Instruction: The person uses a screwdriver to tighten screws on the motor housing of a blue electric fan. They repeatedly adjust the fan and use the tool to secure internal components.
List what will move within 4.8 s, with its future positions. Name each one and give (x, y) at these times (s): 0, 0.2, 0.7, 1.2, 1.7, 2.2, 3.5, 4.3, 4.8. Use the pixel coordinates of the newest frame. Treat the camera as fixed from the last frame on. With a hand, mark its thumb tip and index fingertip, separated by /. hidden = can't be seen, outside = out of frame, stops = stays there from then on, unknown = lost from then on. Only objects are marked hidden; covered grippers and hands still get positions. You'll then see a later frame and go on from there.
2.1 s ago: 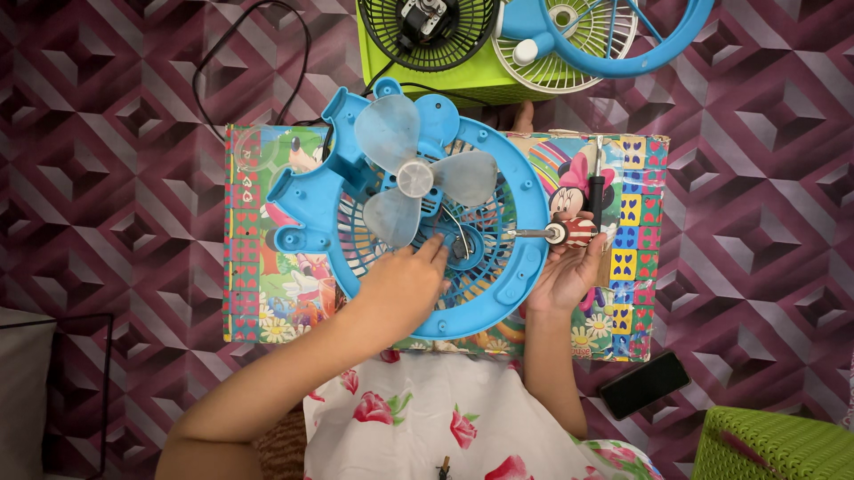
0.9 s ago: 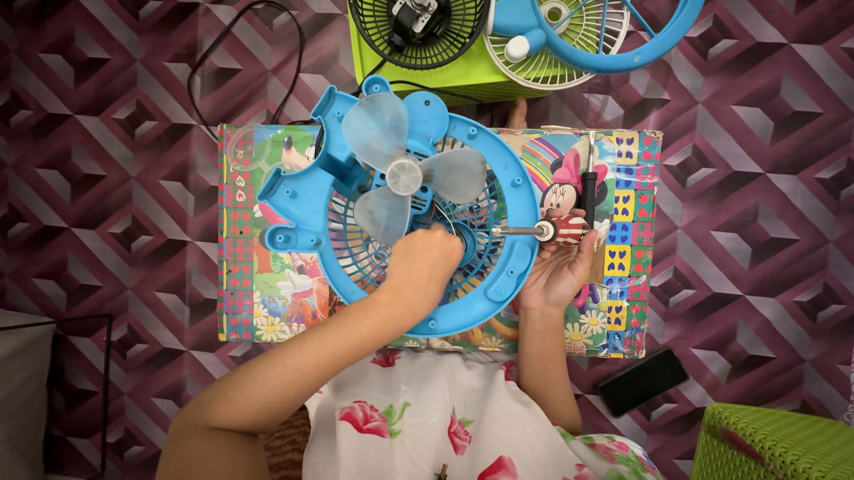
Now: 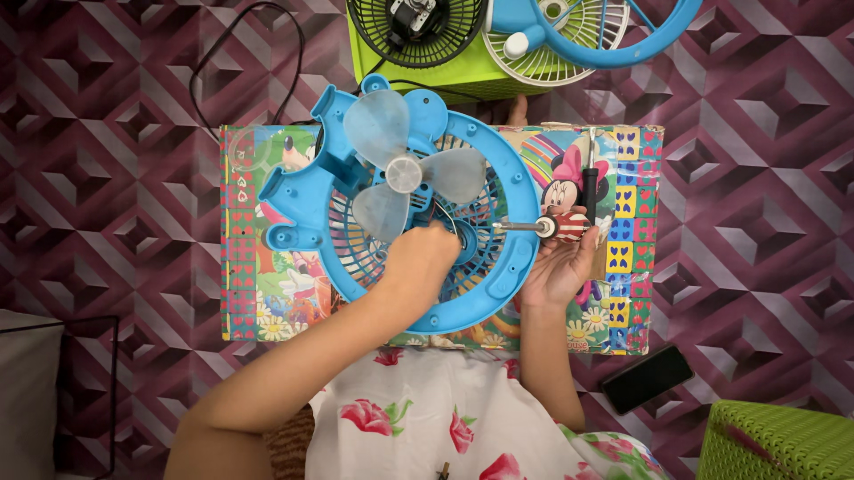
screwdriver with stars-and-stripes handle: (552, 227) (554, 228) (552, 226) (556, 225) (612, 261) (518, 265) (448, 260) (419, 267) (417, 286)
blue fan housing with translucent blades: (416, 209) (417, 208) (416, 209) (417, 209) (399, 214) (399, 213) (396, 214) (399, 206) (353, 231)
left hand: (430, 260)/(438, 253) (427, 263)/(436, 255) (434, 256)/(440, 253) (434, 262)/(441, 255) (322, 280)/(282, 248) (323, 290)/(262, 241) (326, 287)/(271, 241) (329, 276)/(277, 230) (395, 318)/(340, 259)
right hand: (598, 230)/(579, 209) (601, 230)/(581, 208) (601, 230)/(580, 209) (601, 231)/(582, 210) (700, 281)/(712, 249) (532, 274)/(598, 247) (446, 266)/(474, 233) (408, 298)/(419, 244) (402, 289)/(462, 293)

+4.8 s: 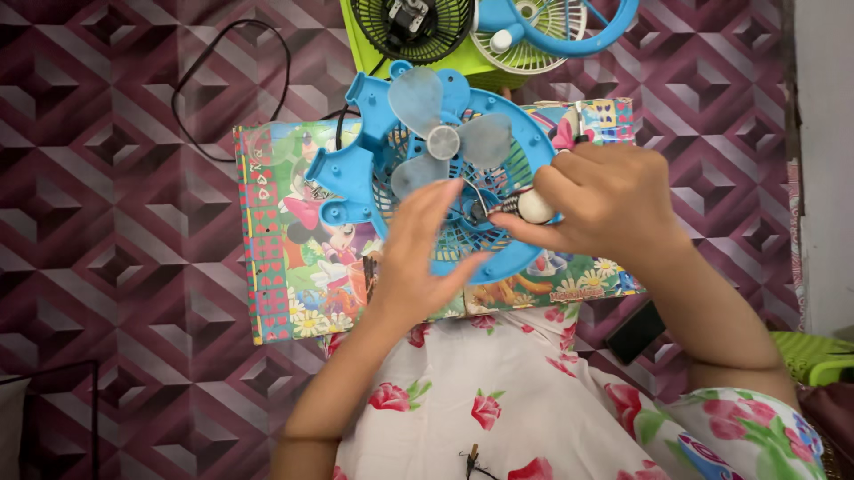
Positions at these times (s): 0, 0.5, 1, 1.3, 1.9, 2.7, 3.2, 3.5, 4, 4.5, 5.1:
left hand: (479, 261)/(448, 194) (508, 225)/(482, 112) (519, 220)/(481, 111) (526, 236)/(477, 115) (519, 229)/(482, 111) (522, 230)/(498, 115) (510, 223)/(496, 114) (510, 212)/(506, 125) (519, 223)/(501, 118) (499, 219)/(502, 122) (510, 229)/(505, 125)
right hand: (502, 214)/(562, 197) (546, 230)/(495, 184) (509, 225)/(545, 175) (508, 221)/(500, 169) (526, 218)/(496, 168) (508, 215)/(505, 162) (532, 227)/(494, 191) (499, 225)/(519, 186) (539, 227)/(504, 203) (523, 235)/(514, 190) (499, 228)/(544, 195)

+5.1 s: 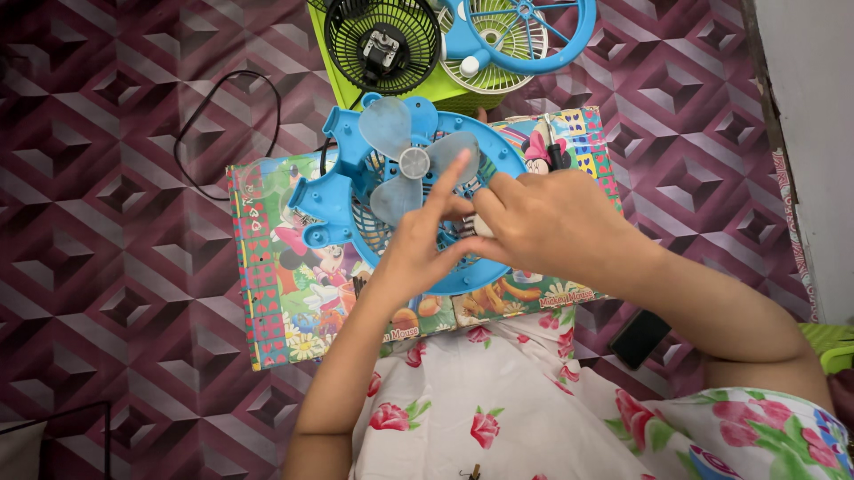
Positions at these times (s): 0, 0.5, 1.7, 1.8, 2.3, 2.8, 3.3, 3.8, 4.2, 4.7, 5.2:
screwdriver with stars-and-stripes handle: (480, 225) (477, 241) (470, 234) (466, 237) (470, 236) (478, 245) (474, 234) (479, 218) (486, 220) (541, 209) (607, 229)
blue fan housing with translucent blades: (416, 195) (416, 196) (418, 196) (418, 196) (415, 194) (419, 199) (417, 199) (420, 196) (423, 199) (431, 204) (435, 202)
left hand: (483, 247)/(460, 153) (482, 262)/(442, 145) (485, 249)/(454, 157) (476, 247)/(447, 152) (495, 255)/(452, 153) (476, 252)/(461, 158) (487, 249)/(461, 166) (477, 241)/(472, 164) (495, 267)/(448, 154) (507, 285)/(444, 154) (469, 269)/(421, 174)
right hand: (469, 245)/(503, 209) (488, 276)/(490, 241) (457, 257)/(463, 212) (492, 264)/(459, 216) (476, 262)/(498, 230) (502, 262)/(468, 240) (476, 260)/(480, 221) (468, 247)/(498, 217) (472, 247)/(478, 198) (576, 215)/(592, 160) (700, 245)/(716, 203)

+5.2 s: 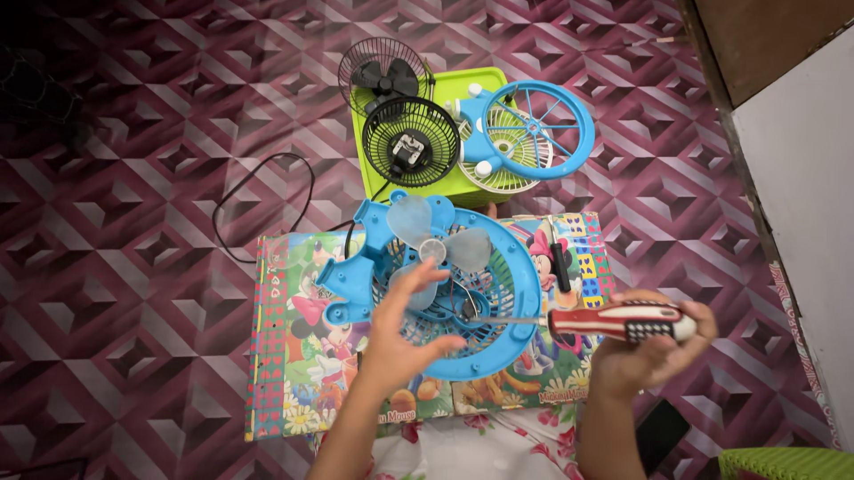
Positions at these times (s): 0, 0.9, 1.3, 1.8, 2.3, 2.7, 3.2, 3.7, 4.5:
screwdriver with stars-and-stripes handle: (590, 321) (579, 303) (546, 309) (491, 314) (472, 318) (454, 311) (458, 311) (467, 317) (564, 268)
blue fan housing with translucent blades: (439, 283) (439, 283) (420, 294) (422, 295) (421, 294) (421, 293) (419, 292) (417, 290) (444, 275)
left hand: (465, 349)/(429, 261) (291, 309)/(281, 289) (344, 328)/(307, 292) (351, 339)/(306, 303) (351, 336)/(306, 304) (354, 336)/(311, 303) (356, 334)/(316, 301) (350, 332)/(311, 300) (314, 284)/(297, 250)
right hand: (669, 343)/(683, 307) (599, 294)/(580, 293) (600, 311)/(607, 285) (508, 327)/(527, 291) (479, 337)/(478, 304) (466, 329)/(455, 297) (460, 330)/(472, 288) (475, 332)/(483, 290) (586, 279)/(569, 268)

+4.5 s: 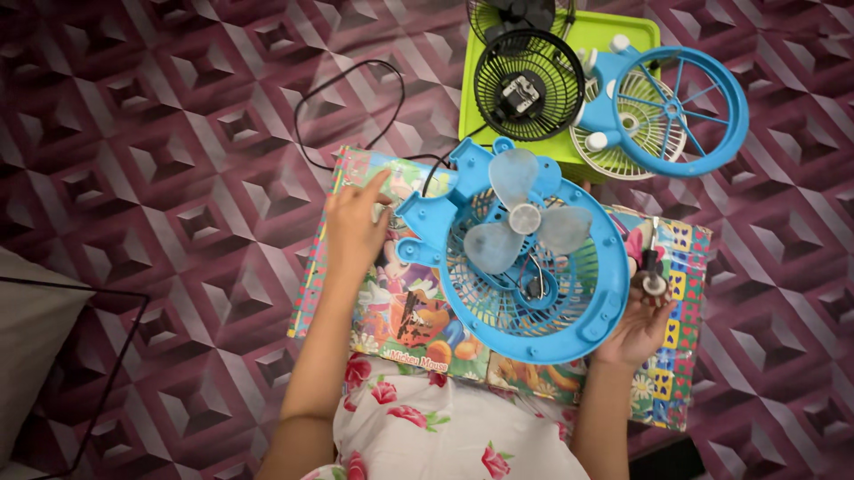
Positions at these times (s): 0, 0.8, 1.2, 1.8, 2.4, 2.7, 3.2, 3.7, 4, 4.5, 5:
screwdriver with stars-and-stripes handle: (653, 284) (657, 302) (652, 296) (650, 290) (637, 280) (627, 274) (622, 270) stops
small metal screw: hidden hidden hidden hidden (571, 265) (601, 260) (602, 263) (597, 253) (598, 254) (601, 260) (594, 254)
left hand: (388, 210)/(385, 170) (406, 212)/(402, 150) (404, 205)/(401, 156) (405, 199)/(388, 147) (559, 268)/(570, 254) (587, 265)/(594, 252) (589, 267)/(590, 249) (588, 261)/(590, 241) (591, 260)/(595, 241) (593, 263)/(602, 247) (587, 264)/(591, 243)
right hand: (675, 305)/(659, 286) (662, 303)/(662, 283) (658, 300)/(657, 278) (658, 303)/(659, 275) (667, 294)/(654, 275) (666, 290)/(659, 269) (669, 290)/(663, 270) (671, 289)/(668, 269) stops

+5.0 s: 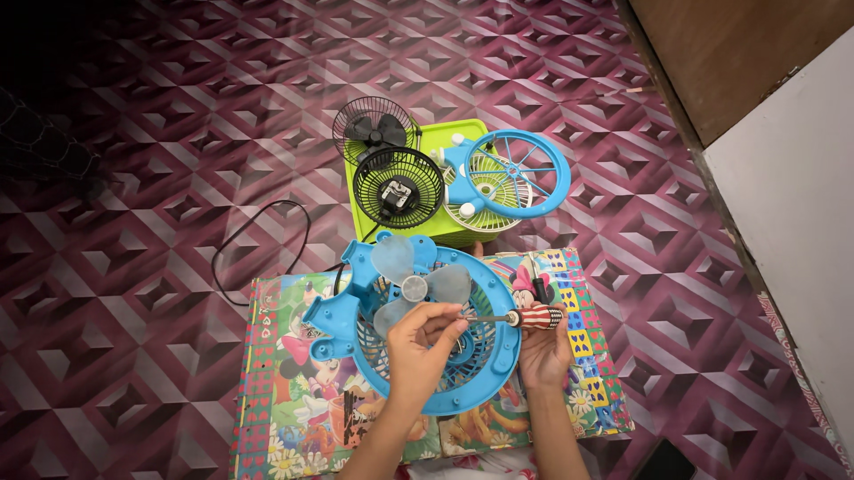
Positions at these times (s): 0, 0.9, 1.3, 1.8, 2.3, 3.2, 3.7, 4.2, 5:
screwdriver with stars-and-stripes handle: (520, 317) (517, 320) (517, 320) (516, 322) (538, 333) (545, 348) (538, 350) (520, 341) (564, 337)
small metal screw: (464, 315) (461, 316) (458, 317) (454, 319) (446, 315) (439, 327) (432, 328) (432, 325) hidden
left hand: (462, 325)/(459, 307) (459, 327)/(454, 308) (456, 327)/(452, 308) (454, 328)/(451, 310) (445, 322)/(433, 298) (440, 333)/(428, 309) (436, 336)/(423, 308) (436, 334)/(419, 297) (386, 356)/(361, 317)
right hand: (566, 320)/(557, 305) (567, 323)/(558, 308) (568, 324)/(558, 308) (569, 327)/(560, 311) (607, 356)/(608, 336) (626, 383)/(633, 355) (615, 386)/(623, 362) (591, 349)/(580, 333) (637, 343)/(646, 328)

